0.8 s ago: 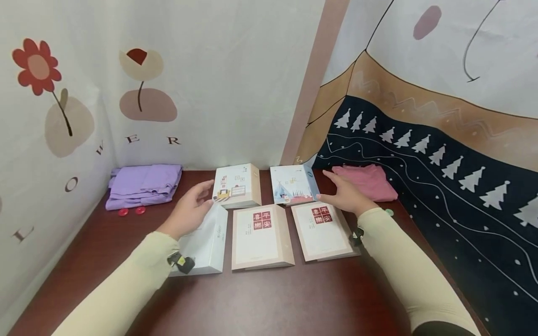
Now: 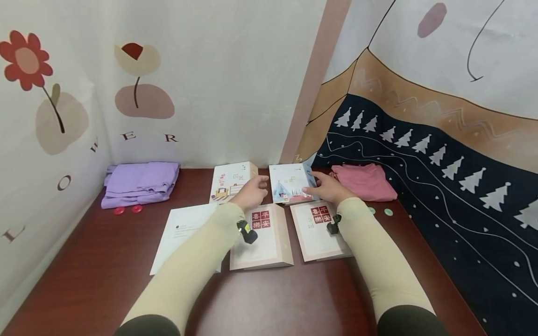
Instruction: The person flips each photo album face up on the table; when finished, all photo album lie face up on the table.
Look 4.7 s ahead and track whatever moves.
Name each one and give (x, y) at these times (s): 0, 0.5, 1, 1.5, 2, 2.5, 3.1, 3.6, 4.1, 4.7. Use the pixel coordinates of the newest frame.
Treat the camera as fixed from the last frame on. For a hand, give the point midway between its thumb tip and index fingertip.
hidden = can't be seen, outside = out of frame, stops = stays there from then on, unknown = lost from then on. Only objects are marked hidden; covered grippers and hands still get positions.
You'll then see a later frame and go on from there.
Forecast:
photo album with blue and pink illustrated cover: (293, 183) (293, 183) (293, 182) (292, 182) (293, 181) (288, 179) (283, 171) (293, 169) (292, 178) (291, 183)
left hand: (260, 183) (265, 186) (267, 185) (266, 183) (266, 182) (271, 180) (269, 166) (274, 177) (267, 183) (264, 183)
right hand: (301, 181) (299, 183) (300, 183) (301, 183) (302, 183) (296, 183) (277, 182) (288, 170) (304, 175) (305, 182)

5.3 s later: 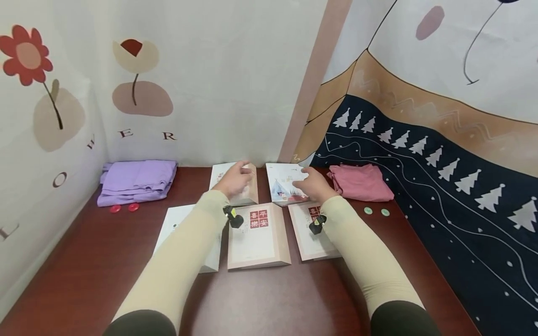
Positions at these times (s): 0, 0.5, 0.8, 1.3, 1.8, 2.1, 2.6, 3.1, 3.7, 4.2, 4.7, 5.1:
photo album with yellow and red illustrated cover: (233, 184) (232, 184) (232, 183) (231, 183) (230, 183) (229, 182) (227, 177) (234, 171) (238, 180) (232, 183) stops
left hand: (243, 167) (202, 174) (199, 183) (203, 185) (203, 187) (205, 184) (204, 173) (207, 162) (210, 180) (204, 182) (197, 180) (177, 188)
right hand: (290, 177) (254, 177) (241, 181) (235, 184) (238, 187) (238, 187) (232, 179) (229, 173) (247, 175) (241, 179) (237, 177) (223, 190)

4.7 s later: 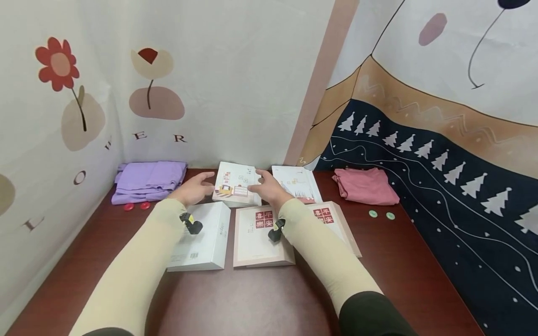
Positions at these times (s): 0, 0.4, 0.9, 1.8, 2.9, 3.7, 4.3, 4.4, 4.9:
white photo album with dark text: (198, 238) (198, 238) (198, 238) (195, 236) (188, 233) (192, 227) (201, 236) (200, 236) (195, 238)
left hand: (205, 181) (187, 188) (167, 213) (163, 235) (159, 226) (164, 209) (178, 225) (173, 226) (168, 223)
right hand: (244, 178) (230, 190) (212, 219) (202, 236) (203, 232) (196, 226) (204, 225) (208, 225) (206, 229)

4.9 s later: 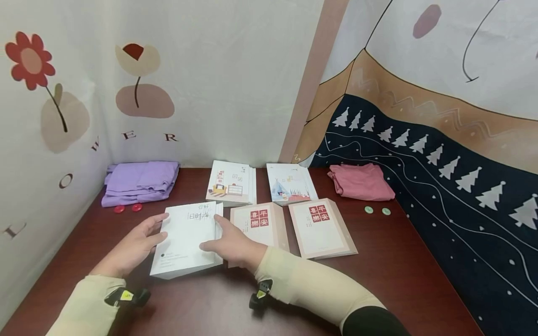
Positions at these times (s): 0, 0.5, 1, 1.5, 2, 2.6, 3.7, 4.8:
left hand: (160, 225) (160, 221) (201, 224) (227, 229) (232, 232) (231, 232) (238, 217) (228, 227)
right hand: (199, 231) (200, 223) (237, 213) (263, 217) (262, 221) (261, 224) (257, 213) (267, 224)

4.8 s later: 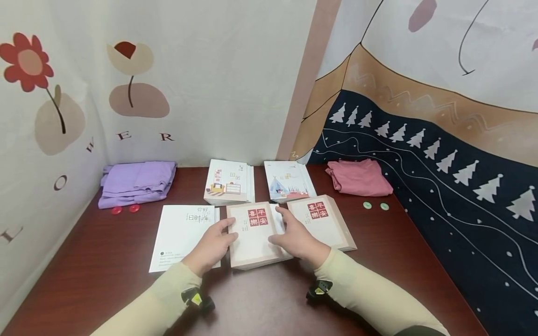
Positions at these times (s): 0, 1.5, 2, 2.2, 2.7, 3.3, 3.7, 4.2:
left hand: (227, 226) (292, 223) (297, 224) (297, 225) (297, 225) (298, 224) (298, 215) (312, 214)
right hand: (266, 222) (320, 220) (322, 221) (322, 221) (321, 222) (320, 220) (316, 220) (319, 205)

